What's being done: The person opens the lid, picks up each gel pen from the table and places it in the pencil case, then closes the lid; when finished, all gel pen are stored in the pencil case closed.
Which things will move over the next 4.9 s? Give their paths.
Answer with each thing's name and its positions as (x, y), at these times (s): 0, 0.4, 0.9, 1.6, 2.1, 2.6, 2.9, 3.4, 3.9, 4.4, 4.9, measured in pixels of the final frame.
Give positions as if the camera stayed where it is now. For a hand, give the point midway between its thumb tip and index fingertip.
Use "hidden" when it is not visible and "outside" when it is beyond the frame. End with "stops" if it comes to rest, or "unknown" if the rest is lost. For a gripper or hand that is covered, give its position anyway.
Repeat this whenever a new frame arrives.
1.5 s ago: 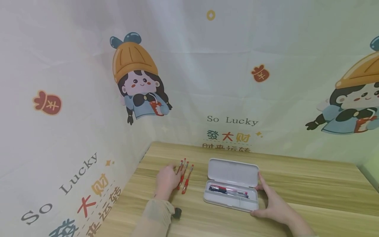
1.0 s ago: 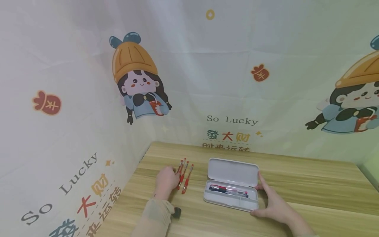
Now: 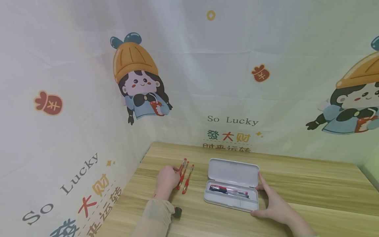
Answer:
red gel pen: (179, 172) (186, 166) (202, 167) (225, 180) (230, 187) (231, 191) (231, 192) stops
left hand: (176, 168) (183, 164) (196, 166) (214, 178) (220, 184) (221, 186) (222, 186) (217, 179) (200, 166) (188, 162) (180, 164)

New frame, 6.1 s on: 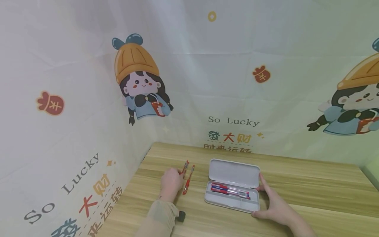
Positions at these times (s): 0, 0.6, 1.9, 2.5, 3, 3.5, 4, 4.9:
red gel pen: (182, 172) (184, 170) (226, 181) (231, 189) (231, 189) (231, 189) (230, 189) hidden
left hand: (180, 171) (181, 167) (215, 178) (221, 186) (221, 185) (220, 182) (212, 173) (188, 163)

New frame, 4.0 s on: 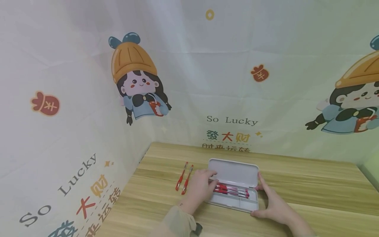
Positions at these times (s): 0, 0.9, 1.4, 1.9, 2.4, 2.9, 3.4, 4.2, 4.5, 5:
red gel pen: (182, 176) (182, 176) (182, 176) (182, 175) (181, 175) (185, 169) (197, 166) (223, 177) (228, 183) (230, 189)
left hand: (211, 173) (186, 163) (180, 166) (179, 169) (178, 172) (183, 165) (193, 163) (214, 175) (218, 179) (221, 185)

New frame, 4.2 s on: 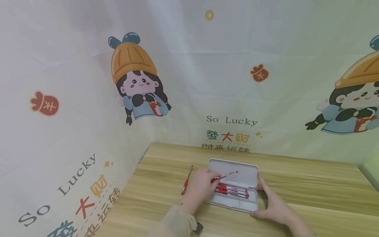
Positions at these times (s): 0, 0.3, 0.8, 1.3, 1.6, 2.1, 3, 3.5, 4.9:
red gel pen: (223, 177) (227, 183) (230, 189) (230, 190) (230, 190) (229, 188) hidden hidden hidden
red gel pen: (187, 180) (187, 180) (187, 180) (187, 180) (187, 180) (187, 180) (187, 180) (187, 180) (189, 171)
left hand: (214, 175) (218, 179) (221, 185) (221, 186) (221, 186) (219, 181) (194, 164) (185, 169) (183, 171)

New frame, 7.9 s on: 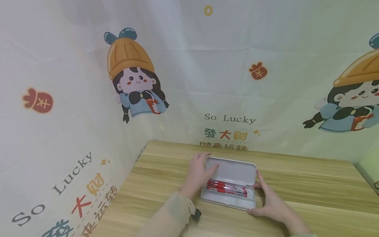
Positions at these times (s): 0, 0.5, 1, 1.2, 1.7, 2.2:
light gray hinged pencil case: (229, 184) (229, 185) (229, 189) (229, 191) (229, 193) (229, 194)
left hand: (209, 156) (210, 155) (209, 162) (209, 165) (209, 175) (208, 181)

